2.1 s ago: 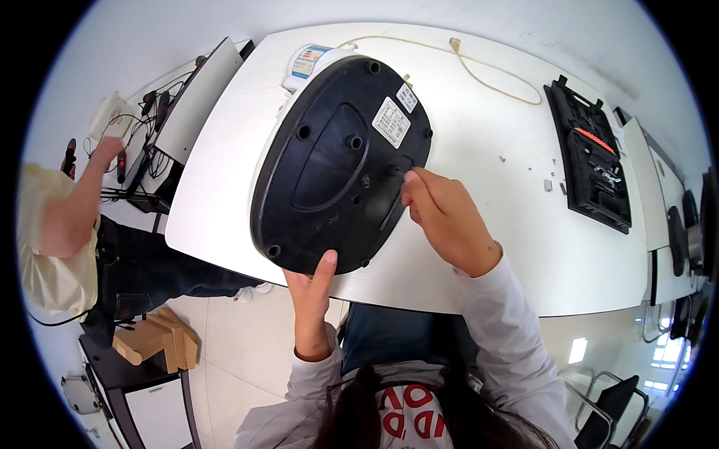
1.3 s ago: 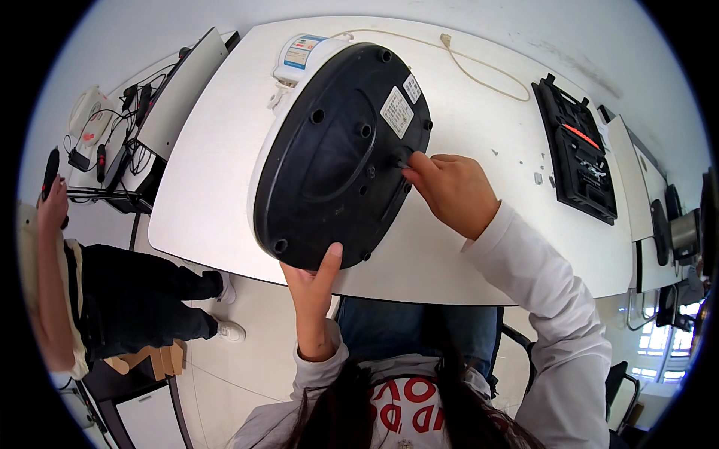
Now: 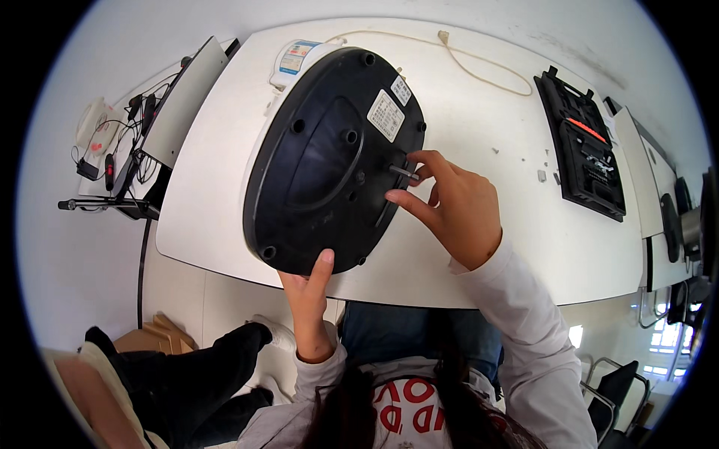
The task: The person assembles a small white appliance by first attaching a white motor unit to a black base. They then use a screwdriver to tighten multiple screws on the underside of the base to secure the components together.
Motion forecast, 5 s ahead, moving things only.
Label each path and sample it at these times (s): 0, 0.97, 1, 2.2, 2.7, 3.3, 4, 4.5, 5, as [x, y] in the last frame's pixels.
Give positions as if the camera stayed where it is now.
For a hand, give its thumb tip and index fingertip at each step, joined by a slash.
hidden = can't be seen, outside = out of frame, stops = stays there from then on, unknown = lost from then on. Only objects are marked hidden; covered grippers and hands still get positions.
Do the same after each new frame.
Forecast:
white appliance with black base: [334, 158] [332, 158] [331, 157] [327, 158] [291, 159] [304, 159] [307, 160] [283, 160] [277, 162]
gray metal screwdriver bit: [404, 173] [401, 169] [407, 169] [441, 248] [438, 236] [381, 168] [383, 167] [366, 167] [364, 172]
left hand: [327, 251]/[291, 217] [326, 252]/[295, 219] [326, 252]/[295, 219] [313, 244]/[278, 213] [267, 253]/[259, 222] [277, 253]/[263, 223] [288, 256]/[259, 225] [264, 261]/[256, 226] [259, 268]/[252, 230]
right hand: [405, 181]/[421, 176] [406, 178]/[415, 179] [406, 178]/[414, 176] [436, 237]/[438, 208] [460, 240]/[460, 232] [401, 179]/[404, 173] [406, 178]/[408, 171] [388, 183]/[393, 174] [386, 187]/[396, 179]

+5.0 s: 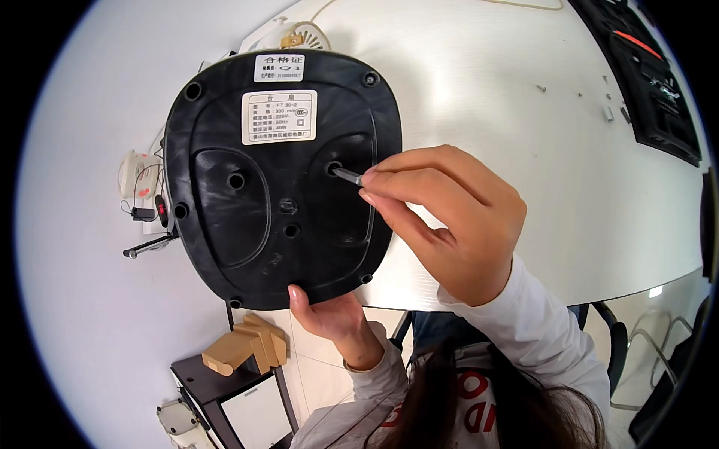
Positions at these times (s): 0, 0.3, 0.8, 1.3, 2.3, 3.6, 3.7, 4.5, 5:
white appliance with black base: [282, 175] [291, 174] [294, 172] [308, 170] [317, 165] [323, 161] stops
gray metal screwdriver bit: [352, 177] [358, 175] [361, 173] [377, 173] [392, 167] [402, 163] [404, 163] [408, 166] [403, 161]
left hand: [287, 291]/[279, 250] [292, 292]/[284, 250] [293, 292]/[286, 252] [302, 284]/[287, 248] [322, 276]/[289, 243] [331, 271]/[292, 240] stops
right hand: [383, 191]/[386, 182] [386, 194]/[387, 182] [387, 186]/[393, 177] [397, 188]/[397, 173] [416, 184]/[417, 174] [406, 175]/[425, 184] [408, 176]/[420, 171] [415, 175]/[421, 168] [413, 169]/[435, 182]

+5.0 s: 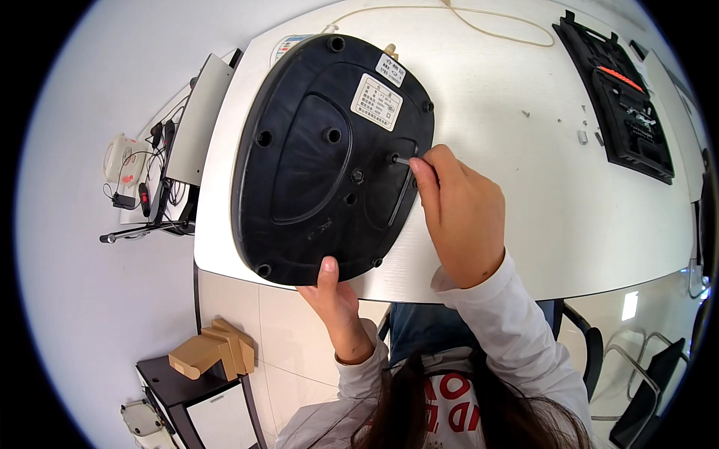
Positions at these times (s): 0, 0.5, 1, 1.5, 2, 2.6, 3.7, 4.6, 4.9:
white appliance with black base: [330, 156] [331, 156] [331, 156] [330, 156] [329, 157] [329, 157] [329, 157] [271, 169] [275, 169]
gray metal screwdriver bit: [407, 162] [414, 165] [414, 170] [409, 164] [408, 166] [408, 164] [408, 167] [406, 189] [387, 182]
right hand: [416, 168]/[433, 182] [419, 178]/[423, 172] [415, 177]/[415, 163] [421, 174]/[432, 180] [422, 182]/[420, 169] [427, 176]/[422, 161] [422, 180]/[426, 169] [415, 197]/[420, 183] [396, 194]/[406, 182]

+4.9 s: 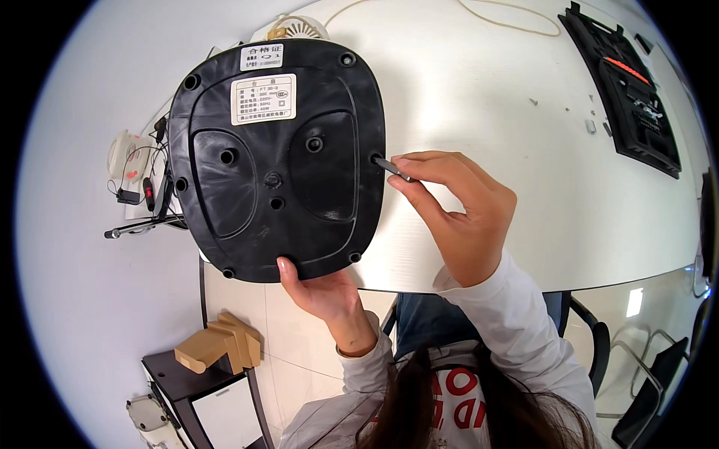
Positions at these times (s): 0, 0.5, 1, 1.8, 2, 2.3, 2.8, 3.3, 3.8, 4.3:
white appliance with black base: [277, 158] [289, 155] [297, 154] [320, 146] [319, 146] [326, 144] [331, 144] stops
gray metal screwdriver bit: [392, 168] [395, 168] [399, 169] [420, 168] [417, 169] [421, 170] [429, 168] [434, 171] [428, 168] hidden
left hand: [276, 261]/[275, 228] [283, 261]/[281, 227] [288, 260]/[283, 226] [312, 249]/[289, 219] [314, 246]/[289, 217] [323, 243]/[299, 215] [330, 240]/[310, 215] stops
right hand: [401, 180]/[412, 167] [404, 178]/[411, 168] [408, 181]/[414, 171] [423, 181]/[445, 190] [425, 165]/[427, 196] [426, 161]/[430, 193] [434, 178]/[452, 179] [436, 159]/[428, 190] [435, 176]/[450, 177] [453, 176]/[440, 164]

